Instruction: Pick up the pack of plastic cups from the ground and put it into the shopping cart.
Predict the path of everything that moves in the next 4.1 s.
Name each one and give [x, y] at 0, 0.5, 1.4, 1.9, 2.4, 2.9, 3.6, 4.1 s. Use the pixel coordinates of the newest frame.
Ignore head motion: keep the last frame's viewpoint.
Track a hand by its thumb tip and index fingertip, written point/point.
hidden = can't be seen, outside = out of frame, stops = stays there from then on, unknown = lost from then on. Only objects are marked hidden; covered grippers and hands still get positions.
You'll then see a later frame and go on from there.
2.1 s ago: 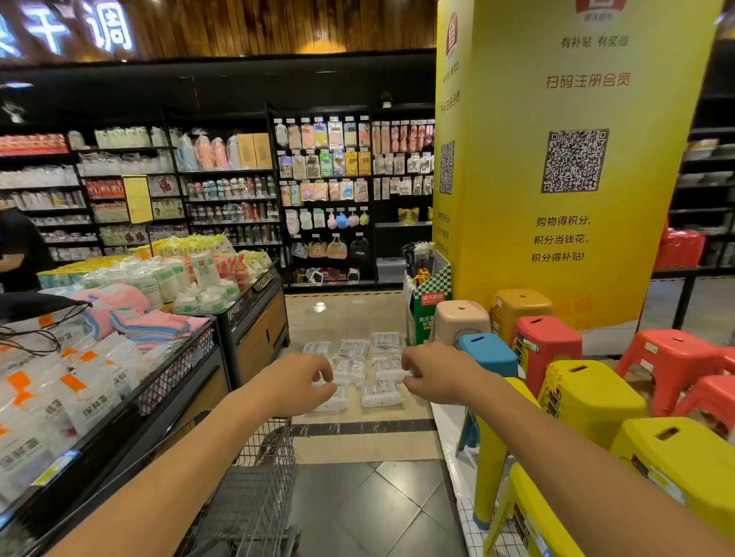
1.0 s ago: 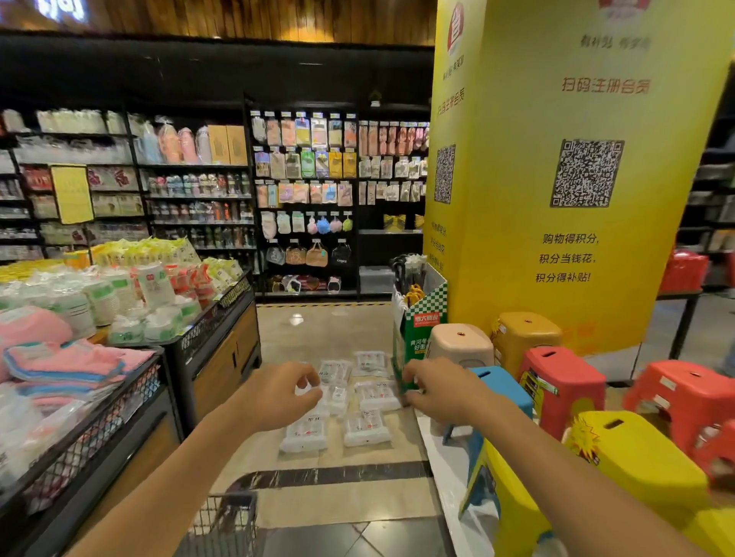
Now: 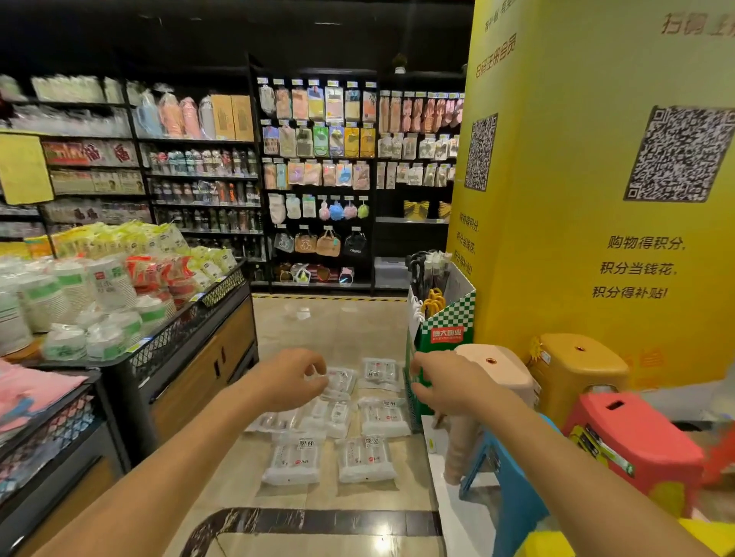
clear pack of plastic cups: [365, 458] [365, 458] [365, 458] [365, 458] [364, 458] [359, 437] [317, 272] [290, 240]
left hand: [333, 375]/[329, 370] [337, 315]/[336, 314] [360, 315]/[358, 310] [353, 379]/[349, 373] [351, 446]/[344, 436] [348, 424]/[341, 414] [307, 264]/[296, 256] [280, 229]/[260, 222]
right hand: [409, 381]/[408, 366] [387, 324]/[388, 317] [385, 318]/[386, 313] [377, 383]/[379, 378] [376, 443]/[380, 433] [371, 423]/[373, 412] [333, 263]/[335, 253] [304, 227]/[298, 218]

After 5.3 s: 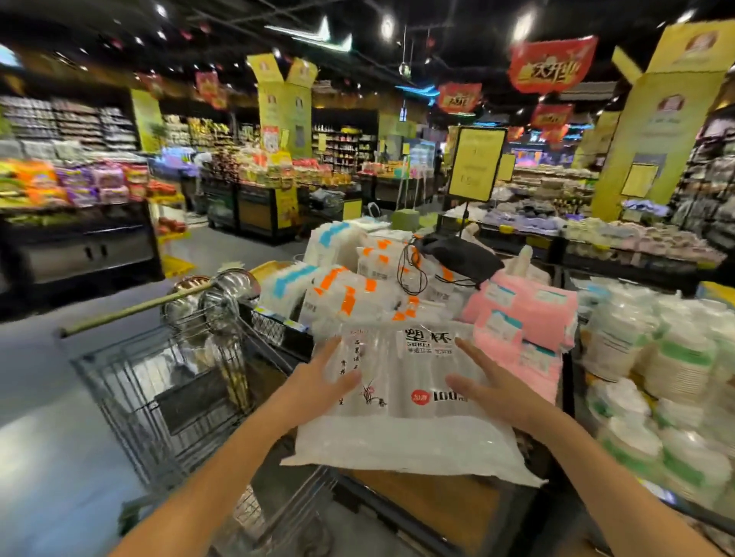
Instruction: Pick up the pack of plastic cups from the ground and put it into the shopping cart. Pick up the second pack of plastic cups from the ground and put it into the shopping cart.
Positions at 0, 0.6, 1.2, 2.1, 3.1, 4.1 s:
clear pack of plastic cups: [404, 396] [286, 353] [236, 400] [232, 463] [227, 356] hidden
left hand: [366, 372]/[344, 332] [255, 344]/[228, 328] [213, 394]/[188, 376] [212, 452]/[189, 445] [280, 287]/[280, 285] [494, 493]/[520, 493]
right hand: [449, 376]/[457, 339] [308, 327]/[306, 303] [250, 376]/[244, 355] [238, 422]/[241, 412] [309, 288]/[313, 281] outside

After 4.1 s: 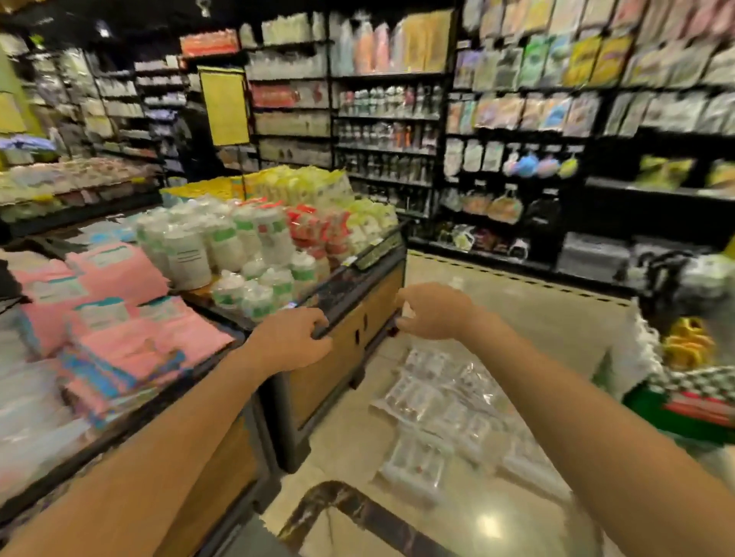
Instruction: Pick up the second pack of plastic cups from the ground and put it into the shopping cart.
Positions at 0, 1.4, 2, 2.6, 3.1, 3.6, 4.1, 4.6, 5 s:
clear pack of plastic cups: [416, 464] [416, 464] [416, 464] [412, 456] [414, 347] [392, 234] [347, 226] [231, 286] [64, 444]
left hand: [333, 335]/[329, 327] [427, 303]/[426, 294] [400, 420]/[402, 408] [403, 438]/[403, 425] [401, 332]/[397, 321] [376, 215]/[367, 207] [322, 209]/[300, 204] [185, 280]/[136, 282] outside
right hand: [395, 318]/[402, 308] [461, 314]/[467, 310] [433, 436]/[440, 426] [427, 449]/[438, 441] [432, 337]/[441, 327] [410, 219]/[418, 207] [356, 201]/[352, 194] [228, 253]/[208, 238] [41, 389]/outside

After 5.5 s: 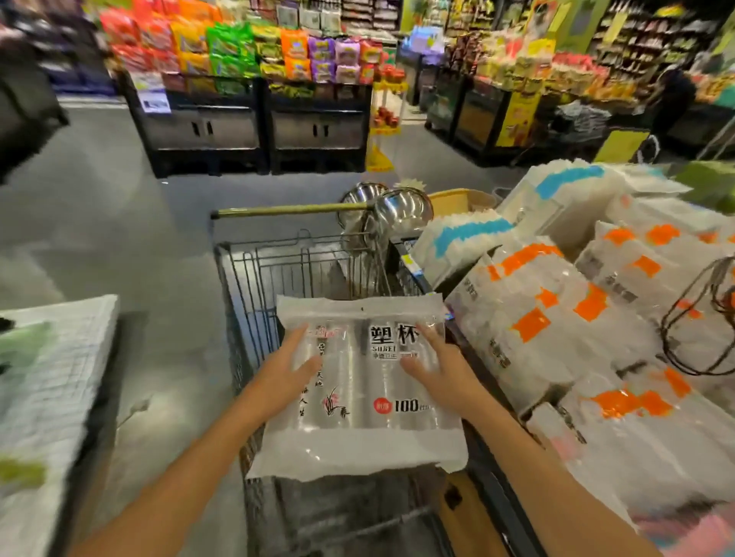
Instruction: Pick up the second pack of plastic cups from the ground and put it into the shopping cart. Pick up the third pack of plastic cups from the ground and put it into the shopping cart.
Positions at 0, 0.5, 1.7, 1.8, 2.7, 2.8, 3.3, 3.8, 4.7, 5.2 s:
clear pack of plastic cups: [361, 387] [330, 423] [336, 477] stops
left hand: [321, 357]/[307, 321] [300, 411]/[288, 383] [312, 447]/[299, 428] [313, 407]/[302, 396] [463, 256]/[451, 241] [514, 286]/[509, 268] unknown
right hand: [405, 358]/[417, 323] [353, 399]/[361, 369] [354, 437]/[360, 412] [356, 408]/[360, 387] [517, 262]/[521, 249] [588, 309]/[599, 294] unknown

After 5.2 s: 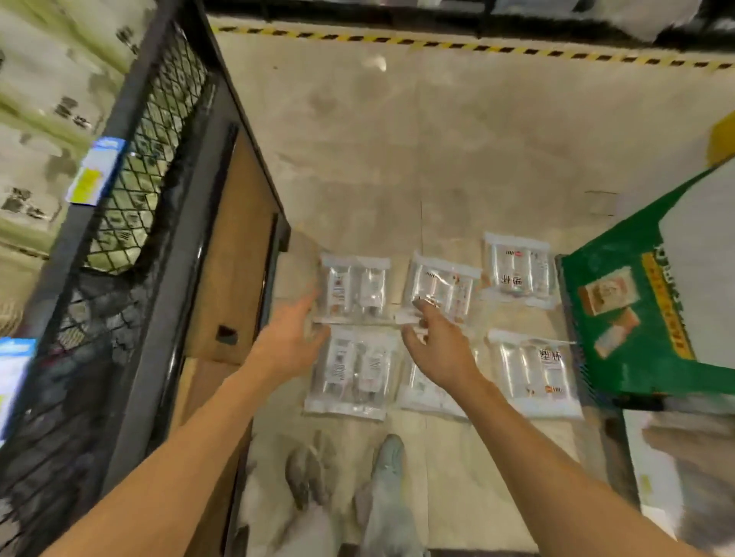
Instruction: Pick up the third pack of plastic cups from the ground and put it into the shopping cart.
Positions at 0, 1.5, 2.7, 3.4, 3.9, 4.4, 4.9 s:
clear pack of plastic cups: [355, 371] [408, 268] hidden hidden hidden hidden hidden
left hand: [329, 326]/[318, 290] [377, 223]/[359, 174] unknown
right hand: [403, 327]/[413, 302] [467, 227]/[506, 184] unknown

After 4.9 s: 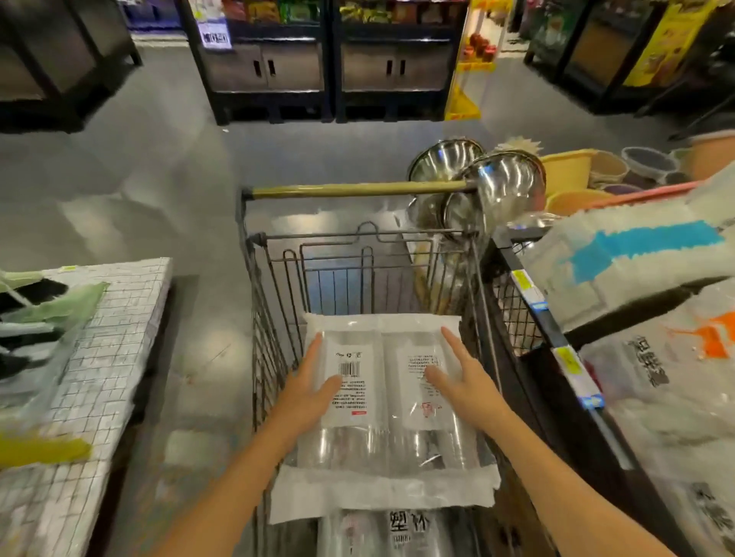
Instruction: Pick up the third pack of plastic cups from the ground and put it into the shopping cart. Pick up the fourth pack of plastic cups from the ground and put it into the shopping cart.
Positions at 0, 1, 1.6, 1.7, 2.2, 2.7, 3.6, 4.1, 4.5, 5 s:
clear pack of plastic cups: [385, 411] [372, 420] [371, 429] [371, 429] hidden hidden hidden hidden hidden hidden
left hand: [341, 377]/[321, 334] [345, 392]/[330, 368] [394, 258]/[380, 246] [439, 235]/[419, 224] unknown
right hand: [430, 370]/[444, 330] [400, 389]/[408, 357] [494, 265]/[496, 254] [545, 263]/[540, 261] unknown

